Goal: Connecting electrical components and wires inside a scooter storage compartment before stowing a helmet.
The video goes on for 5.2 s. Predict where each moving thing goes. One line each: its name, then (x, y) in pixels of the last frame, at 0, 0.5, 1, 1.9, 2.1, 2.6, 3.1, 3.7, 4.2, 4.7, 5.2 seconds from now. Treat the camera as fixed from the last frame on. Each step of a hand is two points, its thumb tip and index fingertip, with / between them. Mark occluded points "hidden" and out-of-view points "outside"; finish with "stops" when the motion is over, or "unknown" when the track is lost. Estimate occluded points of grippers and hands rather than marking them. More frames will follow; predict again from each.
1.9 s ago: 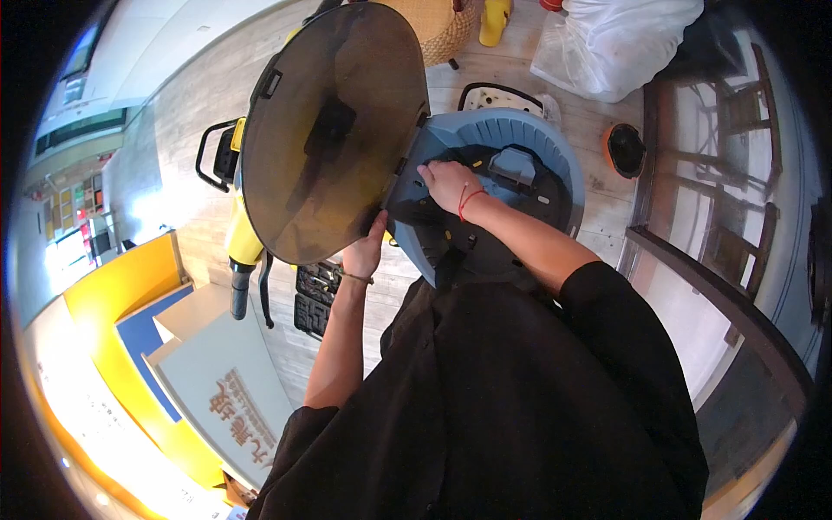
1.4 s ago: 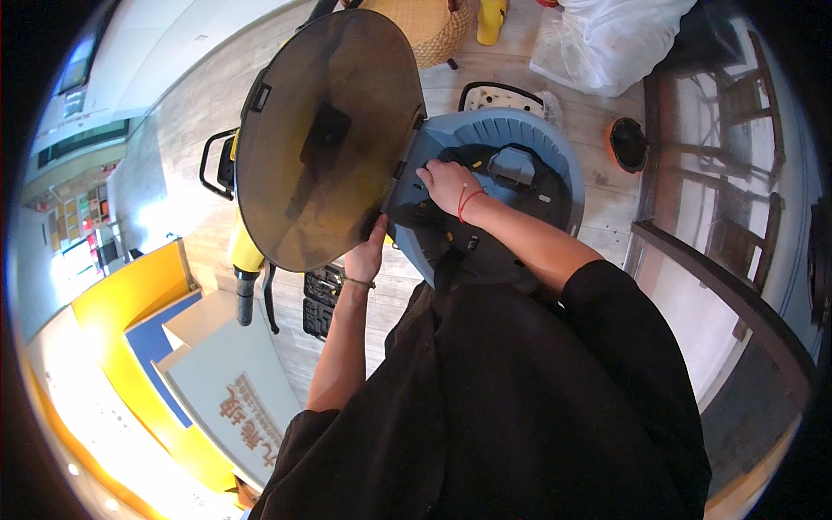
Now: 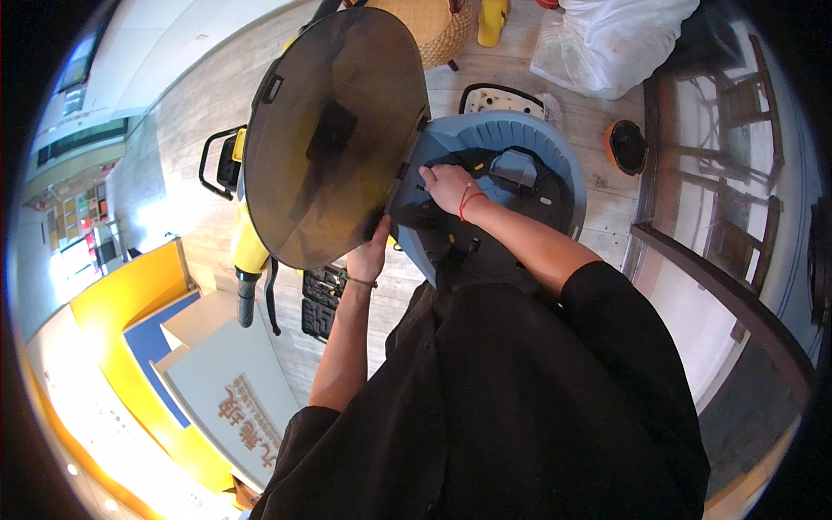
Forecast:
left hand: (388, 219)/(383, 212) (388, 217)/(385, 213) (389, 221)/(383, 214) (398, 221)/(397, 236) (414, 213)/(422, 223) (411, 224)/(412, 234) stops

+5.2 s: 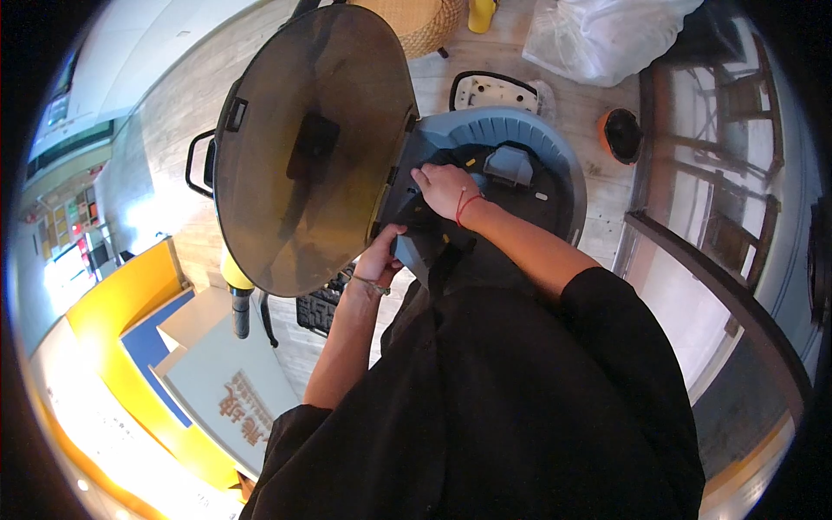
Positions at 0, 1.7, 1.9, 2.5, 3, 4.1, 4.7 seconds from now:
small black bolt: hidden (411, 228) (417, 224) (424, 227) (424, 221) (423, 194) (422, 192)
right hand: (414, 174)/(431, 183) (419, 230)/(428, 234) (424, 226)/(432, 231) (422, 232)/(427, 230) (420, 223)/(424, 220) (415, 197)/(422, 190) (414, 198)/(423, 192)

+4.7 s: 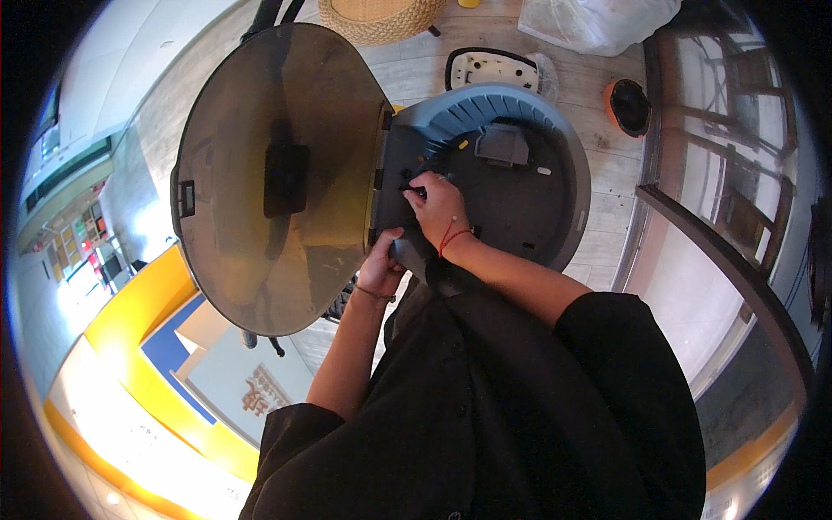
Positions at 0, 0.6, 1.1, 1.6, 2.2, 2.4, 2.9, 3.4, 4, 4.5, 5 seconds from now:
right hand: (408, 194)/(417, 186) (410, 192)/(418, 187) (407, 192)/(416, 186) (403, 185)/(420, 190) (408, 189)/(420, 195) (404, 189)/(417, 196) (419, 195)/(422, 205) (442, 194)/(444, 190) (440, 215)/(441, 209) (453, 185)/(450, 176) (435, 185)/(438, 177)

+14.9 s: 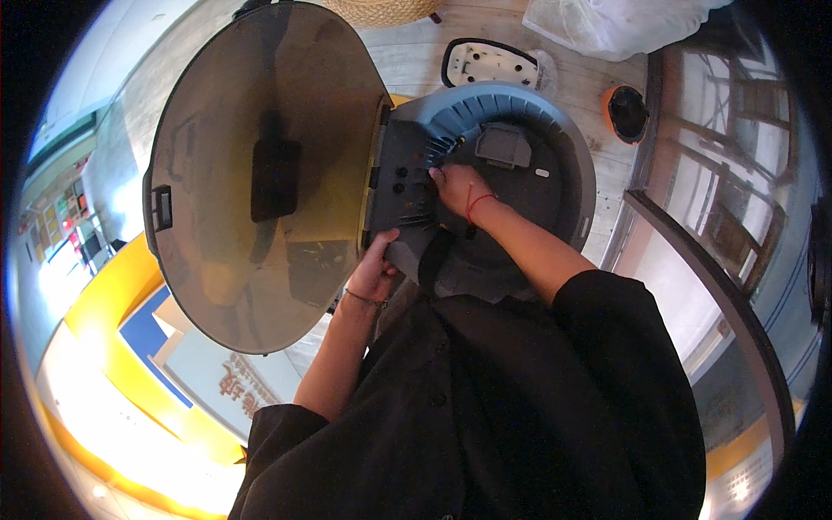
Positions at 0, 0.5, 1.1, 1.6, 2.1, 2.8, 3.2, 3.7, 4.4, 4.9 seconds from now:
blue-gray scooter storage basket with tinted lid: (486, 192) (484, 192) (486, 191) (482, 194) (473, 196) (469, 201) (473, 198) stops
left hand: (393, 231)/(395, 232) (391, 232)/(395, 234) (392, 232)/(398, 232) (393, 232)/(395, 233) (381, 234)/(382, 239) (375, 239)/(379, 243) (379, 235)/(379, 243) (381, 235)/(380, 241) stops
right hand: (428, 173)/(440, 180) (432, 172)/(442, 179) (449, 154)/(462, 142) (456, 180)/(462, 172) (436, 193)/(434, 192) (420, 198)/(426, 193) (423, 193)/(428, 189) (424, 193)/(430, 188) stops

